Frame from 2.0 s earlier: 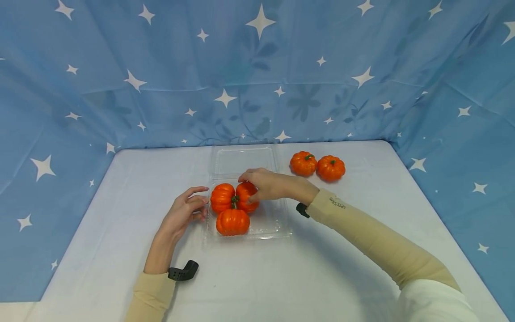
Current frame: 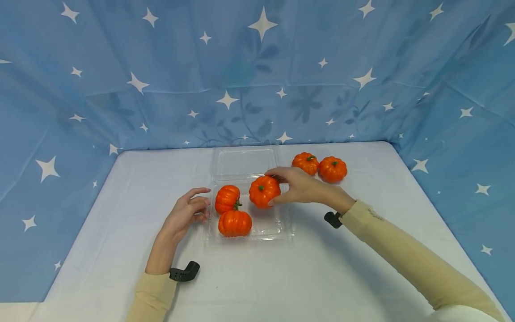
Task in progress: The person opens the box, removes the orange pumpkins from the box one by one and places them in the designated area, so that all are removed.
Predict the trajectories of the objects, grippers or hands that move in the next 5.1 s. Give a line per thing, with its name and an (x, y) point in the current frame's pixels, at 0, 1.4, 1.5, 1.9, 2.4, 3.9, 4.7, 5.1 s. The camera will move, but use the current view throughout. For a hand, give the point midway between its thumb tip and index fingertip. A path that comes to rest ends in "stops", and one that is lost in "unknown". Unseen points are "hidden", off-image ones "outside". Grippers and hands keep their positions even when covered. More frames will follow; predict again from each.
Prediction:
orange pumpkin: (265, 192) (307, 184) (307, 185) stops
right hand: (272, 189) (319, 183) (318, 185) (317, 185) (318, 185) (295, 190) (258, 209) (244, 219)

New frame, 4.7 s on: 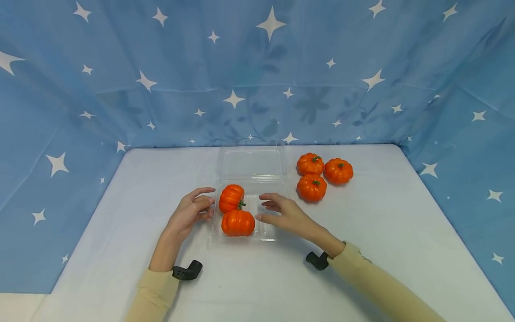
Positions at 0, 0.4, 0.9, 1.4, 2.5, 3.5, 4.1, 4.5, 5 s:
orange pumpkin: (238, 224) (237, 223) (237, 223) (236, 225) (237, 224) (252, 225) (268, 217) (279, 213) (298, 204)
right hand: (262, 208) (248, 217) (243, 222) (241, 221) (243, 221) (261, 224) (278, 219) (290, 215) (309, 206)

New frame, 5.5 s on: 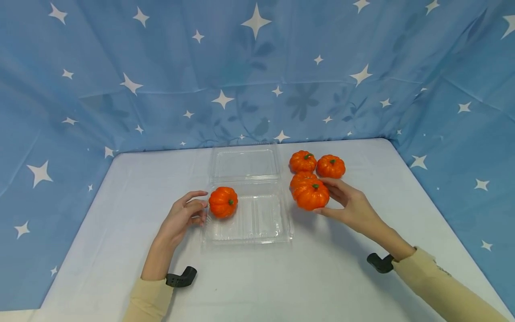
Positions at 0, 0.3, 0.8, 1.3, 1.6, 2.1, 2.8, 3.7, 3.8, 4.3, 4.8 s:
orange pumpkin: (311, 194) (324, 190) (334, 187) (334, 187) stops
right hand: (322, 196) (334, 192) (345, 189) (345, 191) (343, 192) (342, 190) (328, 181) (278, 184) (273, 185) (246, 193) (234, 203)

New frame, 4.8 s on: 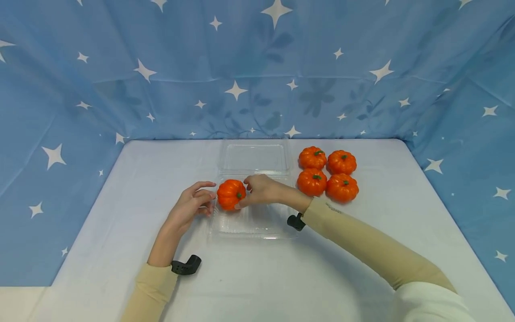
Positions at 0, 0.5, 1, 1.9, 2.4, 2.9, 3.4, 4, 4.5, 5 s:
orange pumpkin: (231, 195) (230, 196) (231, 195) (243, 192) (252, 195) (264, 196) (284, 196) (310, 196) (324, 202) (323, 205)
right hand: (243, 198) (236, 200) (237, 198) (245, 192) (256, 196) (268, 197) (288, 196) (317, 196) (331, 203) (329, 207)

